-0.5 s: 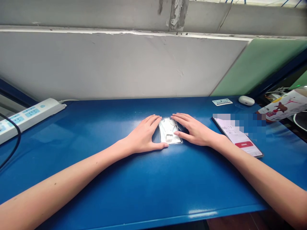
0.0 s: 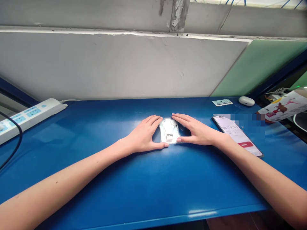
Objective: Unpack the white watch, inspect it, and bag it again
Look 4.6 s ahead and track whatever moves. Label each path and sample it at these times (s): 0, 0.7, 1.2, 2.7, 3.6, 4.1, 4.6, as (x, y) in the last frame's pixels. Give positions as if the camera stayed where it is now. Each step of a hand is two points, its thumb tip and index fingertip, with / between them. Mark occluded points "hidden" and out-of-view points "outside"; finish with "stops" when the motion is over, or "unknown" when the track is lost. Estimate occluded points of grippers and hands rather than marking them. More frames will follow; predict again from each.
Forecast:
left hand: (168, 147)/(163, 120) (166, 146)/(164, 120) (166, 145)/(164, 120) (163, 136)/(161, 120) (163, 138)/(160, 119) (165, 141)/(161, 120) (164, 142)/(159, 120)
right hand: (176, 141)/(172, 117) (176, 141)/(171, 117) (177, 142)/(171, 117) (177, 134)/(172, 119) stops

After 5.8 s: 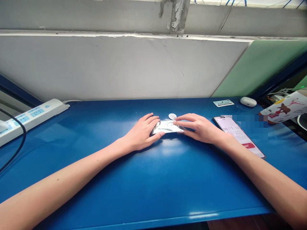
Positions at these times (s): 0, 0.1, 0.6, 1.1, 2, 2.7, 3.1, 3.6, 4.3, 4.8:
left hand: (163, 134)/(162, 122) (163, 133)/(161, 121) (162, 135)/(157, 108) (161, 136)/(161, 115) (163, 138)/(159, 119) (162, 138)/(158, 122) (163, 139)/(159, 121) (163, 138)/(159, 120) (164, 136)/(162, 121) (164, 138)/(162, 124)
right hand: (181, 131)/(172, 126) (181, 129)/(173, 125) (182, 122)/(177, 115) (182, 122)/(176, 117) (179, 139)/(174, 117) (179, 139)/(176, 117) (178, 138)/(176, 117) (178, 138)/(176, 118) (176, 138)/(172, 121) (173, 133)/(171, 122)

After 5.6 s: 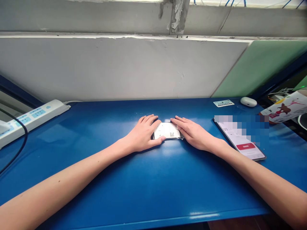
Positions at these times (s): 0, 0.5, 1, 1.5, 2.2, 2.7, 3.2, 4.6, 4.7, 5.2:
white wristwatch: hidden hidden hidden hidden hidden (178, 131) (178, 130) (181, 127) (180, 127) (181, 122)
right hand: (179, 128)/(171, 120) (180, 128)/(167, 122) (181, 129)/(169, 124) (182, 128)/(176, 129) (179, 130)/(174, 127) (176, 135)/(175, 134) (176, 133)/(175, 133) (182, 132)/(175, 125) (181, 131)/(175, 124) (183, 124)/(179, 122)

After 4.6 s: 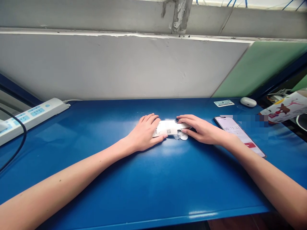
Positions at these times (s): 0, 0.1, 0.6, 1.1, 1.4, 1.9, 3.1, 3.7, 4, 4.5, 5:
white wristwatch: (182, 127) (182, 126) (183, 122) (196, 105) (196, 105) (182, 116) (169, 108) (169, 115) (168, 114) (169, 112) (169, 111)
clear plastic bag with white label and round tag: (167, 128) (167, 128) (168, 128) (169, 129) (169, 129) (163, 124) stops
left hand: (166, 136)/(161, 124) (166, 136)/(161, 123) (166, 135)/(161, 123) (166, 136)/(161, 121) (166, 138)/(161, 118) (164, 129)/(159, 108) (176, 120)/(181, 127) (177, 127)/(184, 133) (176, 127)/(183, 134) (173, 125)/(180, 130) (174, 125)/(179, 129)
right hand: (183, 131)/(177, 125) (183, 131)/(177, 124) (184, 124)/(181, 121) (199, 107)/(196, 103) (198, 108)/(195, 104) (187, 120)/(184, 115) (170, 89)/(158, 101) (163, 100)/(151, 104) (165, 97)/(151, 105) (163, 104)/(152, 104) (163, 102)/(152, 106)

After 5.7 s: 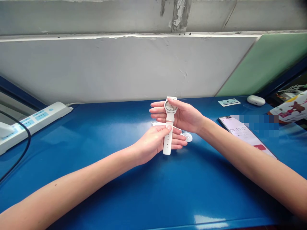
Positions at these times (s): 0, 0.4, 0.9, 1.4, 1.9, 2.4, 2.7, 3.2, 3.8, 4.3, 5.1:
white wristwatch: (170, 111) (169, 111) (172, 111) (172, 112) (171, 112) (171, 112) (172, 112) (172, 112) (172, 111) (173, 102) (167, 113)
left hand: (176, 125)/(182, 133) (174, 124)/(180, 133) (177, 126)/(181, 129) (176, 125)/(186, 136) (179, 126)/(184, 134) (179, 126)/(183, 135) (179, 128)/(185, 137) (180, 126)/(184, 134) (178, 128)/(180, 132) (165, 116)/(177, 118) (180, 122)/(184, 132)
right hand: (166, 99)/(153, 105) (172, 93)/(154, 103) (170, 91)/(162, 99) (162, 102)/(153, 103) (163, 101)/(154, 102) (163, 101)/(154, 102) (163, 102)/(154, 102) (163, 103)/(157, 100) (176, 89)/(157, 99) (174, 86)/(170, 90) (167, 101)/(159, 101)

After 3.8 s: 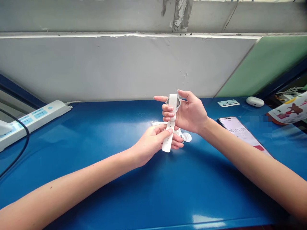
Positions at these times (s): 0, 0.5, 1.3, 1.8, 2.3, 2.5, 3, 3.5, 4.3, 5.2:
white wristwatch: (172, 111) (173, 102) (167, 112) (170, 117) (170, 117) (170, 117) (170, 116) (170, 115) (177, 126) (186, 123)
clear plastic bag with white label and round tag: (163, 127) (163, 127) (163, 127) (163, 127) (163, 127) (163, 127) (163, 127) (163, 127) (163, 127) (172, 131)
left hand: (178, 128)/(180, 132) (165, 115)/(177, 118) (180, 122)/(184, 132) (183, 128)/(185, 138) (180, 126)/(182, 136) (179, 125)/(182, 137) (179, 125)/(181, 136) (179, 124)/(183, 134) (169, 130)/(175, 124) (171, 139)/(172, 123)
right hand: (176, 89)/(158, 98) (175, 86)/(171, 90) (167, 101)/(160, 100) (173, 89)/(151, 106) (176, 84)/(152, 107) (176, 85)/(152, 107) (177, 85)/(152, 104) (176, 85)/(154, 104) (186, 124)/(179, 117) (192, 120)/(189, 120)

